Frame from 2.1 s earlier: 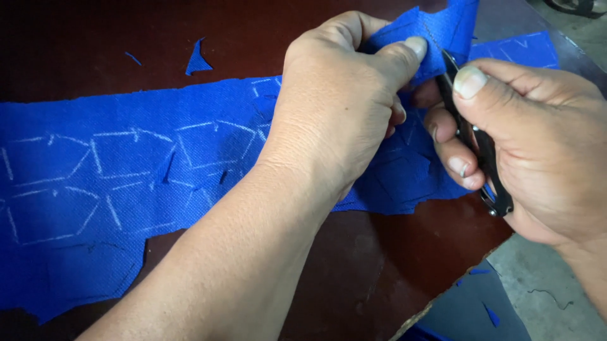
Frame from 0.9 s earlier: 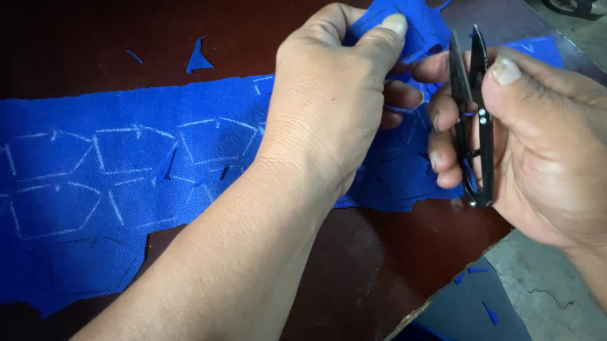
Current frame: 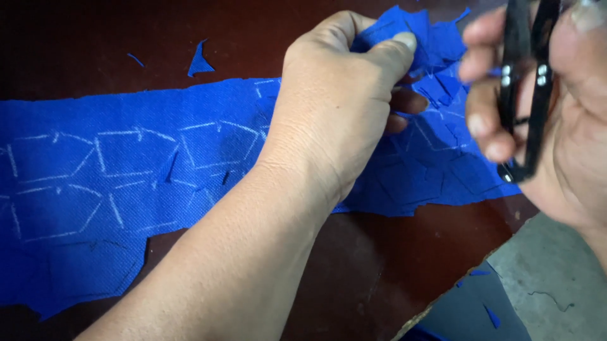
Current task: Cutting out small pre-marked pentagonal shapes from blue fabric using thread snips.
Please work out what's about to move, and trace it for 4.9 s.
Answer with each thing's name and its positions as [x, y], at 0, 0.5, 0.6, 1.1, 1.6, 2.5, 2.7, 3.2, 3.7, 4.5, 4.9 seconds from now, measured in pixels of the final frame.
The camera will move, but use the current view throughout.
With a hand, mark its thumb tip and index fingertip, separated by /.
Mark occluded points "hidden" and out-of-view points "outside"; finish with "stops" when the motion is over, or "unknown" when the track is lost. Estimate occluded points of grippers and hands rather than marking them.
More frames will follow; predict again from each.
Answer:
black thread snips: [525, 76] [489, 105] [489, 105] [489, 124] [476, 131] [487, 124] [487, 126] [494, 122] [508, 122] stops
small blue fabric piece: [408, 38] [407, 44] [407, 44] [418, 45] [409, 34] [433, 27] [424, 25] [445, 33] [447, 36] [449, 31] [450, 32]
left hand: [408, 37]/[405, 48] [416, 44]/[417, 56] [410, 48]/[414, 55] [415, 45]/[418, 66] [405, 36]/[407, 42] [423, 33]/[426, 41] [420, 28]/[422, 38] [434, 44]/[435, 49] [446, 44]/[437, 64] stops
right hand: [567, 17]/[473, 38] [505, 47]/[450, 69] [506, 50]/[446, 67] [494, 72]/[440, 88] [473, 74]/[424, 109] [492, 71]/[442, 97] [493, 73]/[444, 97] [502, 65]/[444, 94] [511, 59]/[452, 99] [503, 63]/[460, 100] [499, 67]/[459, 102]

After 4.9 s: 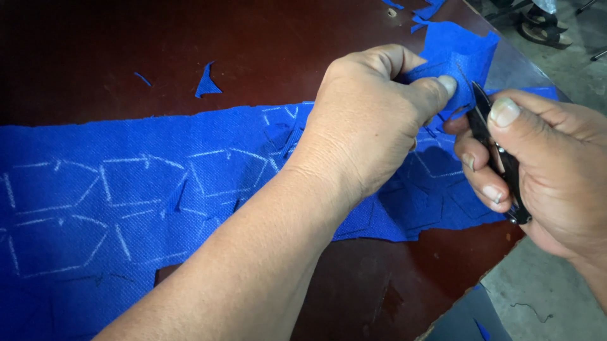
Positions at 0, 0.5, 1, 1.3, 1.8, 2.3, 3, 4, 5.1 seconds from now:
black thread snips: [497, 152] [498, 150] [496, 151] [496, 152] [497, 152] [495, 151] [495, 152] [494, 151] [514, 147]
left hand: [449, 83]/[436, 100] [445, 75]/[433, 95] [446, 79]/[435, 97] [448, 80]/[437, 95] [448, 81]/[436, 96] [448, 80]/[435, 97] [451, 81]/[432, 101] [453, 79]/[432, 100] [435, 74]/[423, 105]

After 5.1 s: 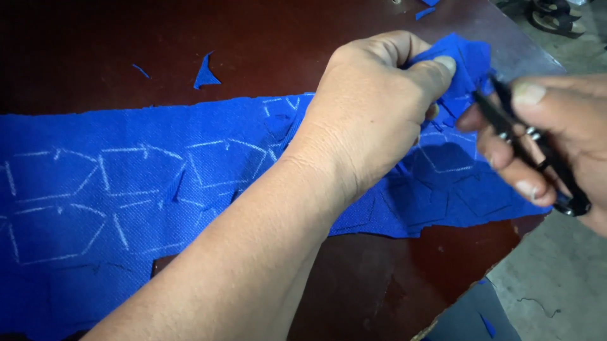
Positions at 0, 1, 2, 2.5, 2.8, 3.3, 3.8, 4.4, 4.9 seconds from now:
black thread snips: [526, 142] [496, 129] [493, 130] [493, 132] [501, 135] [494, 127] [488, 128] stops
left hand: [445, 63]/[431, 96] [453, 69]/[450, 85] [452, 63]/[438, 96] [450, 64]/[436, 94] [457, 65]/[446, 92] [456, 79]/[445, 93] [457, 67]/[438, 94] [456, 56]/[442, 90] [458, 57]/[444, 90]
right hand: [513, 93]/[466, 126] [497, 72]/[462, 125] [491, 79]/[473, 129] [489, 81]/[457, 123] [498, 80]/[453, 110] [494, 79]/[485, 131] [486, 76]/[480, 130] [484, 81]/[468, 126] [487, 79]/[485, 133]

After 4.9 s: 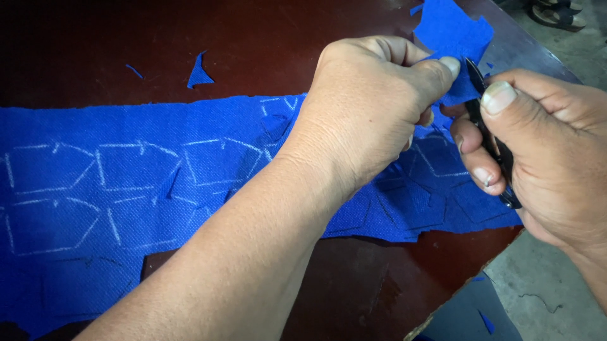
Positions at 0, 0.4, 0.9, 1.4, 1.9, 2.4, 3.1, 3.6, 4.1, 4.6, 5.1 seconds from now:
black thread snips: [488, 134] [488, 135] [492, 133] [513, 120] [529, 116] [496, 129] [488, 136] [487, 137] [491, 136] [490, 135] [487, 143]
small blue fabric piece: [455, 72] [459, 77] [455, 81] [466, 107] [463, 89] [437, 42] [446, 44] [448, 48] [455, 55] [453, 59] [449, 65]
left hand: [456, 58]/[441, 92] [458, 66]/[441, 94] [456, 70]/[436, 97] [475, 91]/[446, 101] [498, 103]/[453, 117] [439, 55]/[422, 67] [443, 50]/[421, 62] [445, 58]/[435, 71] [454, 65]/[440, 77] [452, 73]/[437, 78] [452, 62]/[441, 84]
right hand: [487, 82]/[485, 137] [485, 83]/[478, 132] [493, 78]/[501, 133] [472, 110]/[474, 94] [482, 100]/[494, 93] [507, 83]/[454, 88] [497, 85]/[450, 108] [487, 80]/[465, 119] [489, 82]/[484, 124] [488, 80]/[482, 124] [482, 86]/[473, 131]

